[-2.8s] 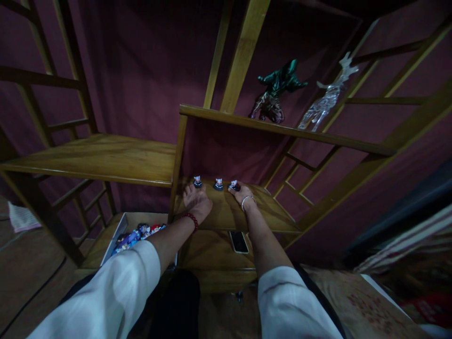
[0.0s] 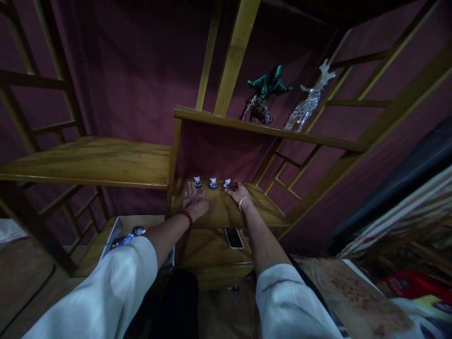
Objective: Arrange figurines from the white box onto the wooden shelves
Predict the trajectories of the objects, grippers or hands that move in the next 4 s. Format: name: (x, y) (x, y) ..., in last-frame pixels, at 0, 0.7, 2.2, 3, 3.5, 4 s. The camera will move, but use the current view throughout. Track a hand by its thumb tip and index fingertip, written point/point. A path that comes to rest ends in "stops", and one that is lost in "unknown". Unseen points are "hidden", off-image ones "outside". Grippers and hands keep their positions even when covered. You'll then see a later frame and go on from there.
left hand: (206, 199)/(204, 192) (203, 225)/(210, 219) (128, 274)/(131, 274) (136, 269)/(141, 263) (135, 271)/(143, 264) (135, 266)/(144, 257)
right hand: (226, 190)/(232, 182) (223, 200)/(226, 195) (149, 260)/(146, 254) (146, 256)/(147, 250) unknown

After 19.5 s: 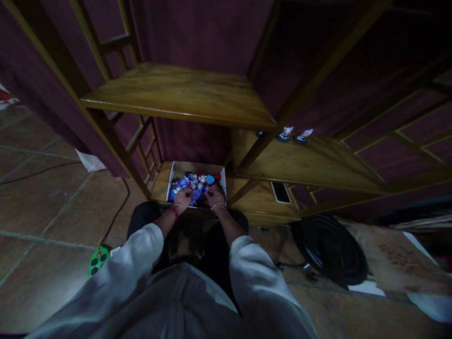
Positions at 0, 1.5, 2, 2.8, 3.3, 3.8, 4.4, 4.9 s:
small white and purple figurine: hidden (205, 190) (204, 191) (202, 188) (198, 188) (196, 190) (189, 192) (188, 192)
left hand: (192, 195)/(193, 193) (193, 197)/(194, 192) (193, 196)/(195, 191) (195, 193)/(196, 188) (198, 191)/(199, 186) (197, 193)/(197, 185) (190, 195)/(188, 189) unknown
right hand: (207, 193)/(207, 190) (206, 193)/(208, 186) (205, 193)/(206, 187) (203, 191)/(204, 185) (198, 192)/(199, 187) (197, 193)/(198, 188) (204, 195)/(202, 192) (199, 198)/(201, 193)

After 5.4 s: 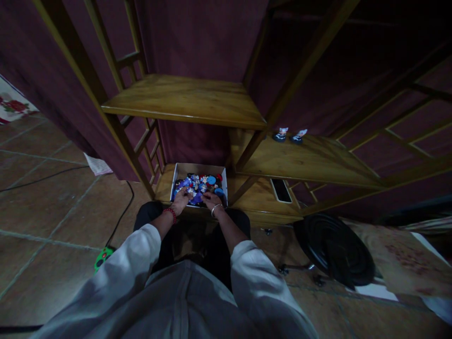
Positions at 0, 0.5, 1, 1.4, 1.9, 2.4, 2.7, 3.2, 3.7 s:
small white and purple figurine: (190, 192) (193, 194) (199, 194) (198, 196) stops
left hand: (193, 194)/(191, 188) (195, 196)/(194, 191) (201, 197)/(199, 191) (197, 198)/(197, 194) (196, 203)/(198, 195) stops

